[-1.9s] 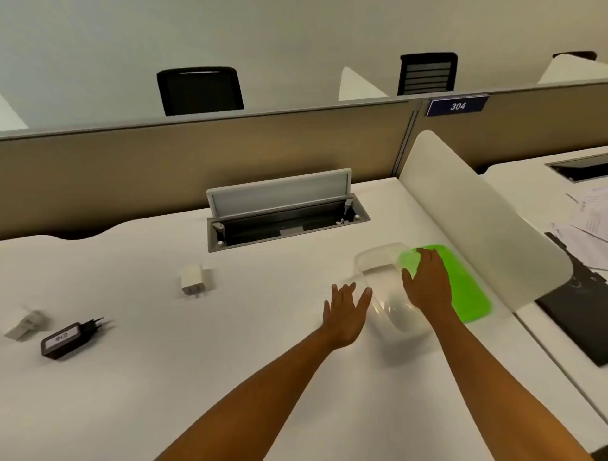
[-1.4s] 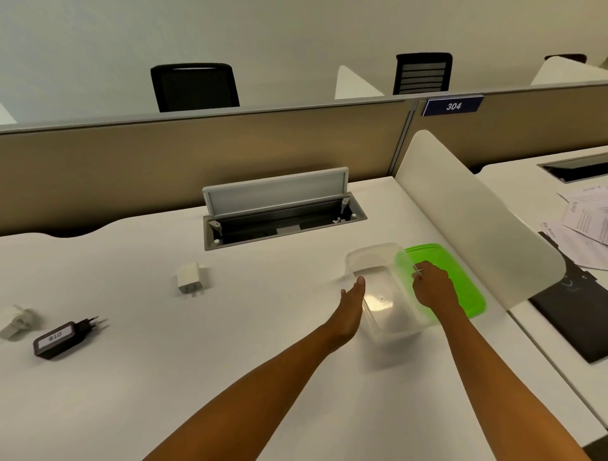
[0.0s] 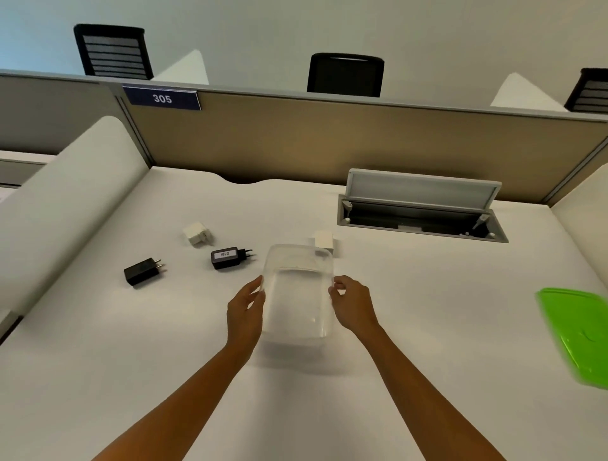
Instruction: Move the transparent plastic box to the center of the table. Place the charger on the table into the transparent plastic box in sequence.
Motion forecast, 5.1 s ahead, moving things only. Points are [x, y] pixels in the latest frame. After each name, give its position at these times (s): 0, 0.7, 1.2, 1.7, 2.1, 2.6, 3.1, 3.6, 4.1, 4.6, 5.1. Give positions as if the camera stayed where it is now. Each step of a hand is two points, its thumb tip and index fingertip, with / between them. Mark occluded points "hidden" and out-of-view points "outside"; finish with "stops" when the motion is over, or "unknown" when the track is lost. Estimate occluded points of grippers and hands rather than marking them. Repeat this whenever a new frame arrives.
larger white charger: [324, 242] [324, 242] [328, 244] [335, 247] [287, 318] [295, 327] stops
long black charger with label: [228, 258] [228, 258] [228, 258] [228, 258] [228, 258] [228, 258] [228, 258] [219, 259] [269, 250] [285, 291] [291, 307]
left hand: [262, 290]/[261, 275] [269, 336]/[240, 294] [278, 349]/[249, 299] [273, 341]/[251, 301] [267, 336]/[253, 303] [269, 337]/[254, 303] [267, 335]/[240, 297] [268, 335]/[239, 298] [268, 333]/[238, 296] [268, 336]/[249, 299] [267, 335]/[247, 300]
right hand: [332, 287]/[335, 278] [335, 265]/[341, 242] [345, 258]/[323, 244] [326, 255]/[336, 240] [285, 330]/[289, 307] [289, 303]/[290, 295] [253, 253]/[250, 247] [228, 266]/[221, 250] [261, 245]/[265, 229] [285, 300]/[288, 281] [308, 307]/[295, 298]

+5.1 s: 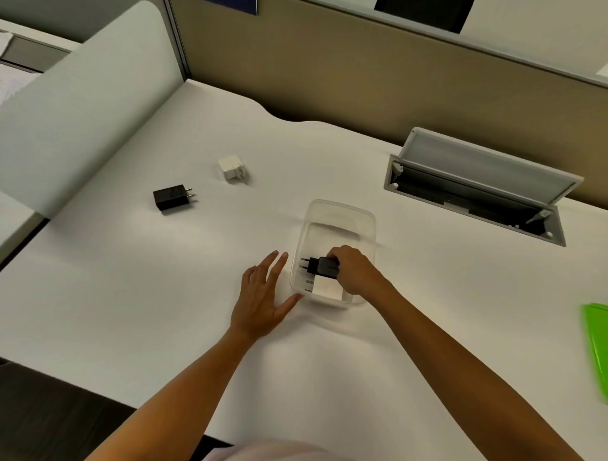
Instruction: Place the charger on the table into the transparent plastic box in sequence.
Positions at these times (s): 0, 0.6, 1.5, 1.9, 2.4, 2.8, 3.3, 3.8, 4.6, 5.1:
small black charger: [171, 198] [171, 198] [207, 210] [225, 224] [327, 229] [336, 249] [336, 258] stops
small white cube charger: [231, 167] [231, 167] [231, 167] [231, 167] [231, 167] [231, 167] [231, 167] [235, 179] [240, 195] [244, 204]
left hand: [300, 292]/[283, 252] [274, 272]/[267, 252] [201, 224]/[197, 199] [218, 234]/[230, 212] [330, 237]/[334, 210] [338, 252]/[343, 235] [343, 236]/[347, 233] [241, 191]/[243, 157] [247, 207]/[239, 181] [242, 215]/[255, 191]
right hand: [344, 271]/[330, 258] [401, 241]/[401, 234] [391, 256]/[395, 248] [391, 256]/[395, 248] [391, 255]/[397, 247] [390, 253]/[400, 246] [390, 253]/[399, 246] [388, 253]/[402, 244] [388, 255]/[396, 248] [388, 254]/[396, 248]

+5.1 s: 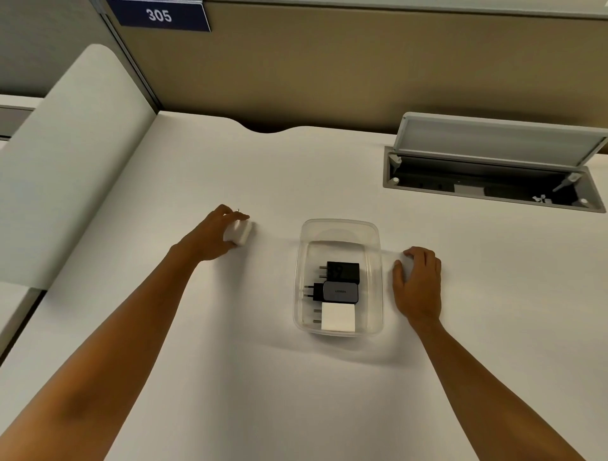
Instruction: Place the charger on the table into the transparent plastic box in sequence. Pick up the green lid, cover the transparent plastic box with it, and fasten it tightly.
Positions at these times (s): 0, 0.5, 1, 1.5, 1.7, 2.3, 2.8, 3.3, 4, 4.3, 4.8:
green plastic lid: outside outside outside outside outside outside outside outside outside outside [451, 277]
small white cube charger: [238, 231] [254, 220] [337, 237] [340, 243] [342, 247] [355, 244] stops
left hand: [235, 248]/[244, 219] [272, 226]/[248, 214] [363, 240]/[328, 221] [360, 244]/[328, 223] [345, 231]/[331, 230] [304, 236]/[300, 227] [310, 245]/[312, 235] [340, 246]/[336, 232] [340, 246]/[340, 241] [339, 247]/[341, 242] [338, 247]/[343, 245]
right hand: [399, 262]/[407, 253] [399, 263]/[407, 254] [400, 262]/[407, 254] [399, 262]/[407, 254] [401, 262]/[407, 255] [401, 262]/[407, 254] [445, 285]/[449, 271] [600, 325]/outside [607, 330]/outside [565, 290]/[570, 276] [484, 270]/[472, 252]

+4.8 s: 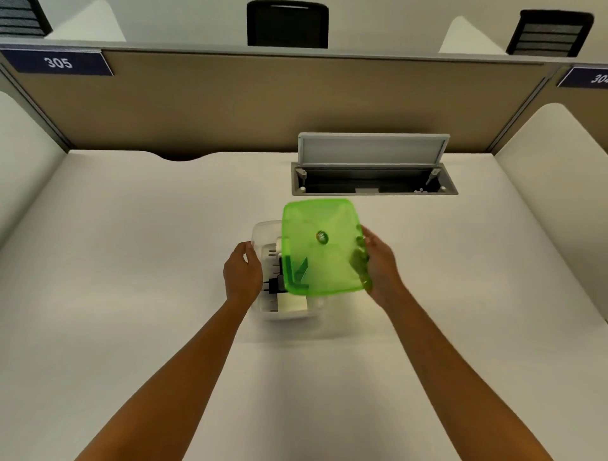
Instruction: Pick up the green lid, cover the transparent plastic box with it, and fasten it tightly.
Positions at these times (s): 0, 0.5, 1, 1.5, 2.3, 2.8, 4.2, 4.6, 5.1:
transparent plastic box: [287, 272] [287, 272] [287, 272] [287, 272] [287, 272] [287, 272] [287, 272] [287, 272] [302, 290]
green plastic lid: [324, 246] [291, 263] [283, 263] [284, 263] [287, 264] [287, 264] [288, 268] [286, 268] [300, 282]
left hand: [247, 245]/[254, 245] [238, 244]/[257, 247] [255, 248]/[254, 246] [249, 257]/[250, 273] [254, 220]/[251, 238] [258, 216]/[251, 240] [258, 263]/[251, 274] [261, 266]/[245, 267] [276, 259]/[274, 240]
right hand: [362, 243]/[354, 232] [329, 254]/[327, 249] [317, 261]/[323, 250] [320, 266]/[324, 251] [316, 216]/[315, 228] [320, 214]/[316, 231] [336, 267]/[327, 280] [334, 264]/[325, 280] [327, 236]/[331, 245]

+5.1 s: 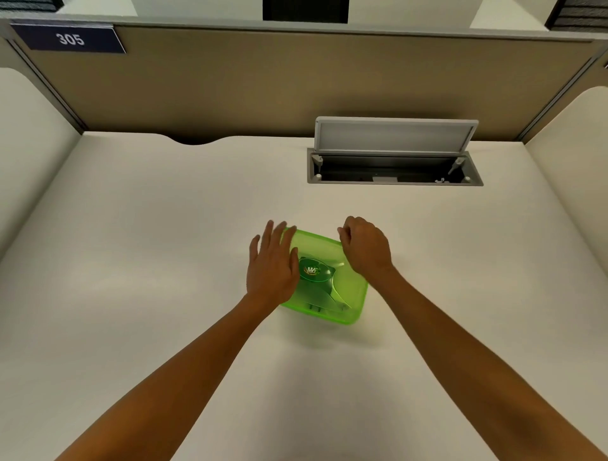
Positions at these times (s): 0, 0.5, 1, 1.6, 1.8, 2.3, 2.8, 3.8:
transparent plastic box: [317, 282] [313, 283] [313, 280] [310, 275] [309, 273] [308, 271] [310, 264] [310, 195]
green plastic lid: [317, 276] [313, 275] [312, 272] [310, 267] [309, 266] [308, 264] [309, 258] [309, 187]
left hand: [291, 249]/[290, 230] [300, 252]/[302, 229] [293, 248]/[296, 229] [287, 257]/[283, 238] [285, 256]/[283, 237] [257, 253]/[263, 248] [259, 251]/[264, 246] [263, 177]/[269, 177]
right hand: [345, 227]/[349, 237] [323, 252]/[322, 233] [330, 251]/[341, 229] [319, 270]/[349, 246] [318, 267]/[348, 242] [352, 262]/[365, 246] [364, 262]/[354, 251] [359, 189]/[350, 187]

